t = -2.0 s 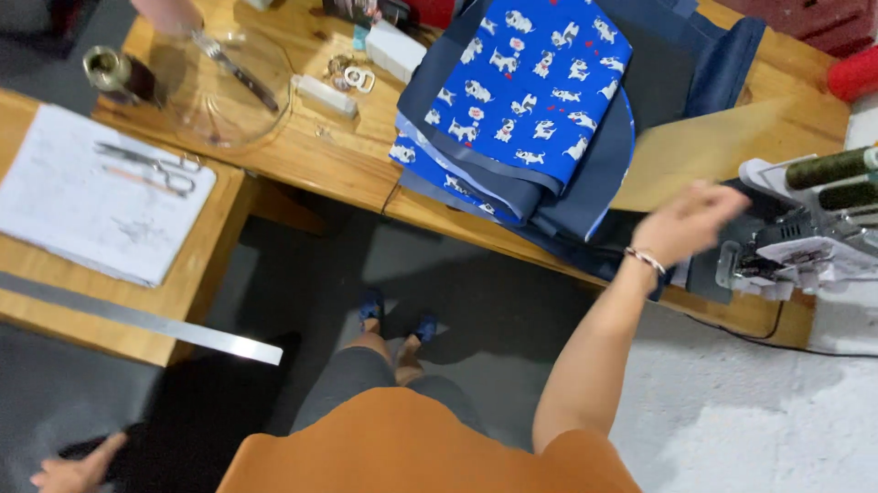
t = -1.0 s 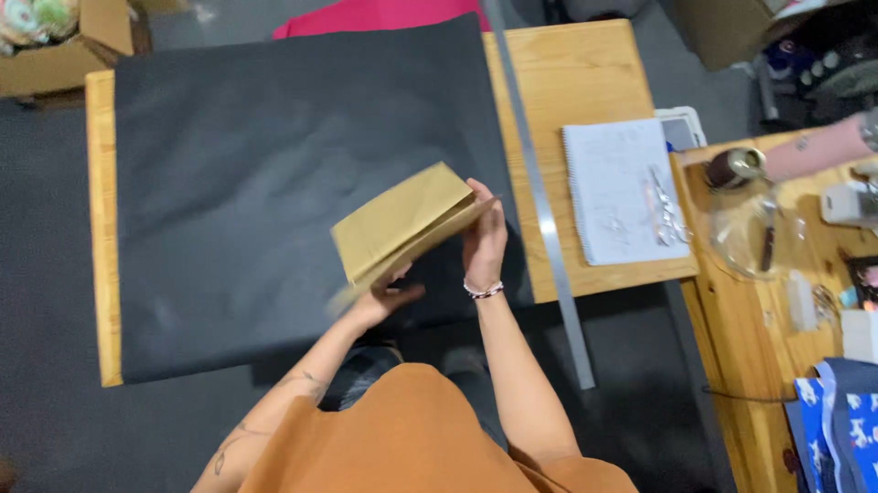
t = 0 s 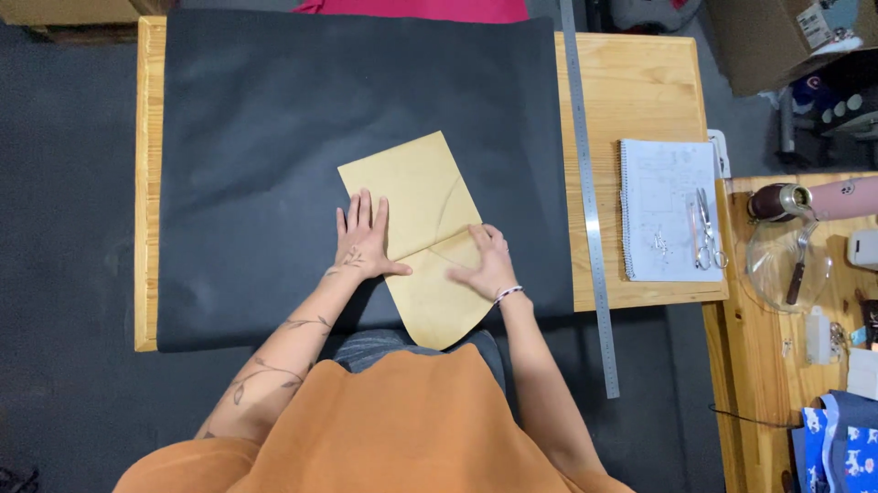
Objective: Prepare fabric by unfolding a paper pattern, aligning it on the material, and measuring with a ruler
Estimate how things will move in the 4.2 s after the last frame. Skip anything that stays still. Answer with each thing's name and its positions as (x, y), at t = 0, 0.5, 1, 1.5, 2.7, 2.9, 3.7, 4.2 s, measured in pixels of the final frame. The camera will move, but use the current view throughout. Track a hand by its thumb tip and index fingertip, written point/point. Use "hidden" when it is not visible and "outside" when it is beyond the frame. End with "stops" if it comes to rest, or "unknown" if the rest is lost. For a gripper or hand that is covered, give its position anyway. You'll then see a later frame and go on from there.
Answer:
round tan paper pattern: (418, 240) (409, 199) (411, 182) (402, 181) (411, 172) (389, 172) (367, 174) (377, 180)
left hand: (410, 275)/(387, 198) (330, 125)/(327, 108) (482, 218)/(460, 182) (499, 244)/(494, 206) (209, 155)/(209, 147) (190, 222)/(186, 212) (248, 222)/(219, 194) (305, 225)/(264, 188)
right hand: (450, 273)/(469, 227) (489, 250)/(485, 240) (500, 251)/(497, 244) (476, 250)/(482, 245) (599, 209)/(592, 207) (572, 243)/(569, 245) (535, 235)/(570, 219) (530, 209)/(560, 193)

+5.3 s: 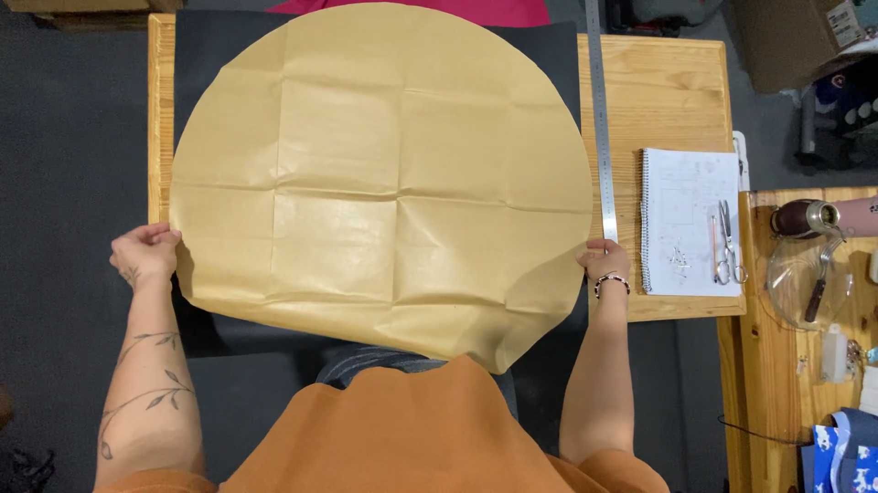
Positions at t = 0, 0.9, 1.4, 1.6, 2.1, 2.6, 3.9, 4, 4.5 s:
round tan paper pattern: (388, 192) (392, 208) (392, 214) (396, 216) (394, 216) (399, 216) (400, 167) stops
large black fabric sheet: (213, 41) (213, 41) (213, 41) (213, 41) (213, 41) (213, 41) (234, 321) (235, 326) (221, 339)
left hand: (169, 235)/(166, 228) (184, 233)/(170, 234) (178, 233)/(164, 227) (177, 230)/(169, 224) (179, 233)/(170, 227) (187, 229)/(174, 223) (184, 159)/(173, 154) (188, 160)/(174, 154) (197, 162)/(181, 149)
right hand: (582, 258)/(586, 249) (584, 240)/(595, 237) (579, 255)/(592, 251) (580, 258)/(594, 253) (587, 255)/(597, 251) (588, 254)/(599, 250) (588, 212)/(591, 203) (583, 212)/(590, 202) (574, 221)/(586, 209)

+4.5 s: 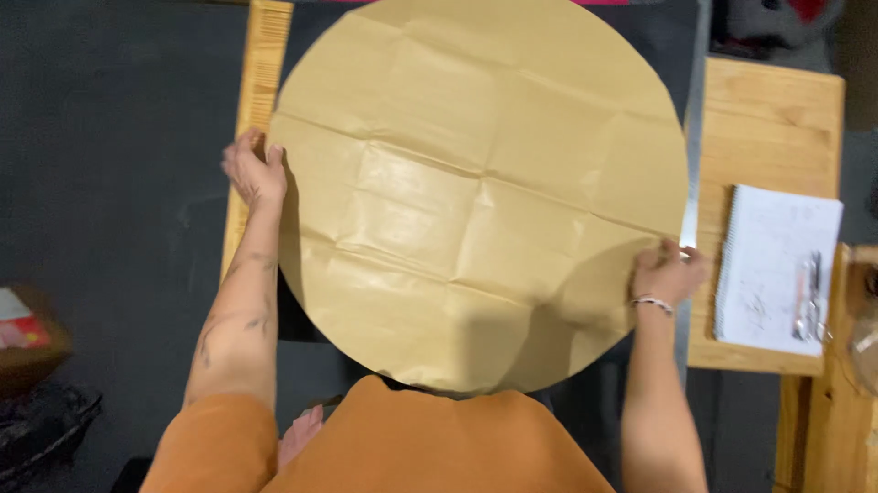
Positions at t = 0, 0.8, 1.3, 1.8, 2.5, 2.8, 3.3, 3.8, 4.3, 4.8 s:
round tan paper pattern: (480, 181) (478, 219) (457, 286) stops
large black fabric sheet: (299, 326) (299, 326) (299, 326) (299, 326) (299, 326) (499, 394) outside outside outside outside
left hand: (280, 150)/(267, 136) (441, 356)/(428, 263) (441, 349)/(431, 271) (440, 358)/(456, 313) (448, 370)/(464, 308) (449, 369)/(466, 308) (449, 368)/(465, 307) (453, 374)/(466, 311) (447, 373)/(463, 308) (429, 354)/(459, 303)
right hand: (647, 252)/(662, 241) (567, 311)/(599, 283) (549, 442)/(544, 433) (569, 390)/(582, 379) (559, 396)/(574, 379) (541, 438)/(547, 432) outside/(578, 490) (538, 468)/(544, 453) (533, 463)/(536, 457) (522, 460)/(524, 457)

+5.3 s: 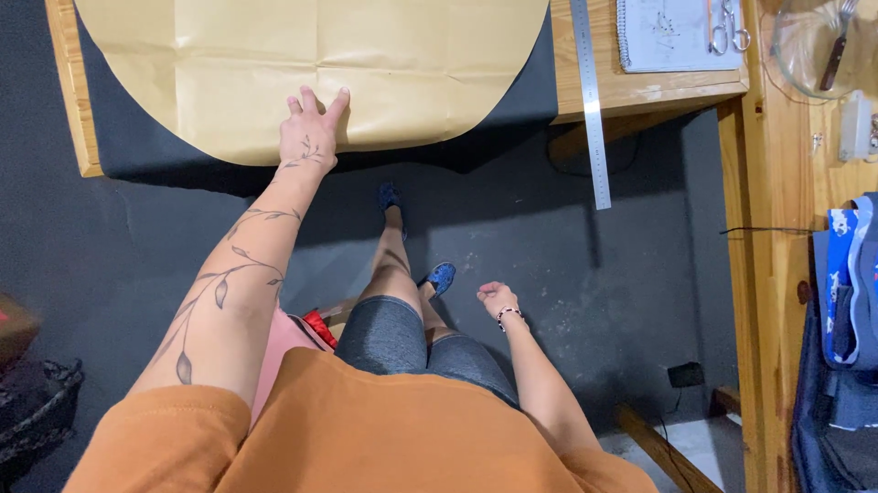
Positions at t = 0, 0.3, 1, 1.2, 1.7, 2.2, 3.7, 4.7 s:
round tan paper pattern: (313, 66) (313, 66) (313, 66) (313, 66) (313, 66) (313, 66) outside outside
left hand: (327, 161)/(343, 93) (327, 161)/(343, 92) (317, 155)/(343, 90) (320, 157)/(345, 91) (316, 157)/(343, 90) (318, 152)/(344, 91) (193, 86)/(148, 76) outside
right hand: (479, 294)/(480, 292) (477, 292)/(478, 291) (471, 294)/(472, 289) (469, 289)/(470, 285) (465, 288)/(466, 283) (466, 285)/(467, 280) outside/(543, 1) outside

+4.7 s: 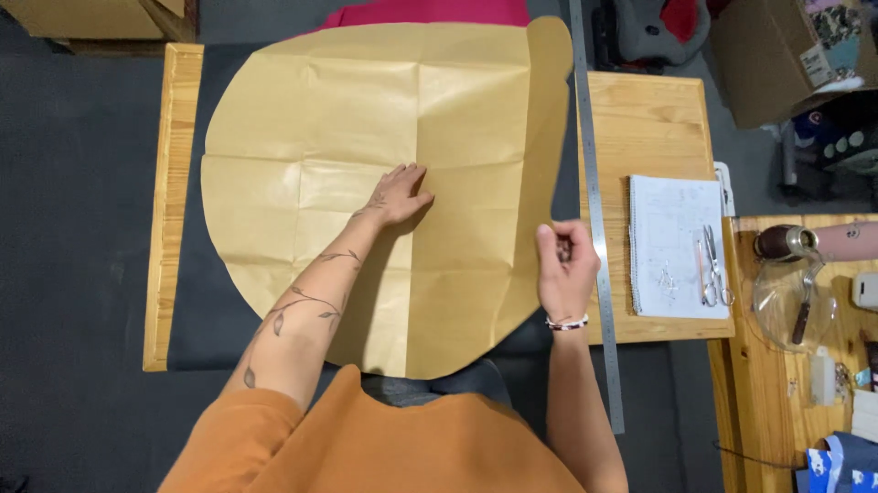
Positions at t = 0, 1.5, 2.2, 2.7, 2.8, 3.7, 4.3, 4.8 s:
round tan paper pattern: (398, 185) (410, 151) (336, 185) (345, 191) (344, 187) (413, 208) (400, 217) (390, 196)
left hand: (433, 196)/(424, 169) (402, 104)/(426, 116) (247, 192)/(226, 190) (268, 186)/(250, 179) (270, 180)/(255, 169) (376, 295)/(392, 292) (296, 302)/(316, 261) (274, 249)/(225, 229)
right hand: (546, 228)/(547, 233) (435, 256)/(441, 244) (335, 235)/(340, 231) (427, 237)/(435, 227) (426, 236)/(433, 227) (570, 228)/(530, 214) (519, 239)/(534, 237) (470, 232)/(482, 207)

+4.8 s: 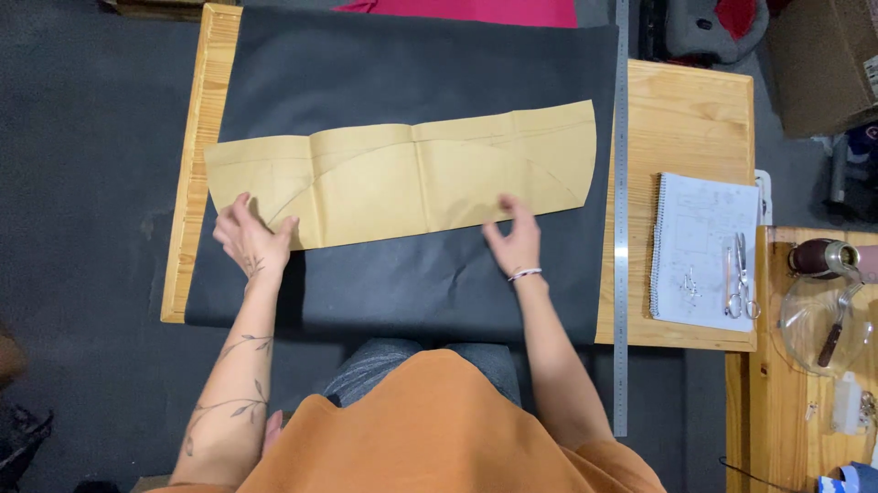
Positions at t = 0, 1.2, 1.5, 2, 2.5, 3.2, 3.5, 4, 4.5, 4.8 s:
round tan paper pattern: (409, 178) (505, 165) (495, 177) (504, 186) (517, 176) (646, 212) (714, 177) (707, 178) stops
left hand: (293, 222)/(248, 197) (485, 248)/(479, 203) (440, 204)/(411, 185) (453, 216)/(454, 205) (457, 219)/(462, 206) (463, 244)/(460, 200) (437, 270)/(419, 205) stops
right hand: (488, 222)/(502, 198) (474, 240)/(480, 235) (485, 257)/(483, 253) (520, 235)/(536, 241) (539, 237)/(593, 238) (625, 251)/(641, 252) (686, 208)/(707, 218) (583, 211)/(597, 204) (492, 200)/(491, 196) (505, 226)/(504, 220)

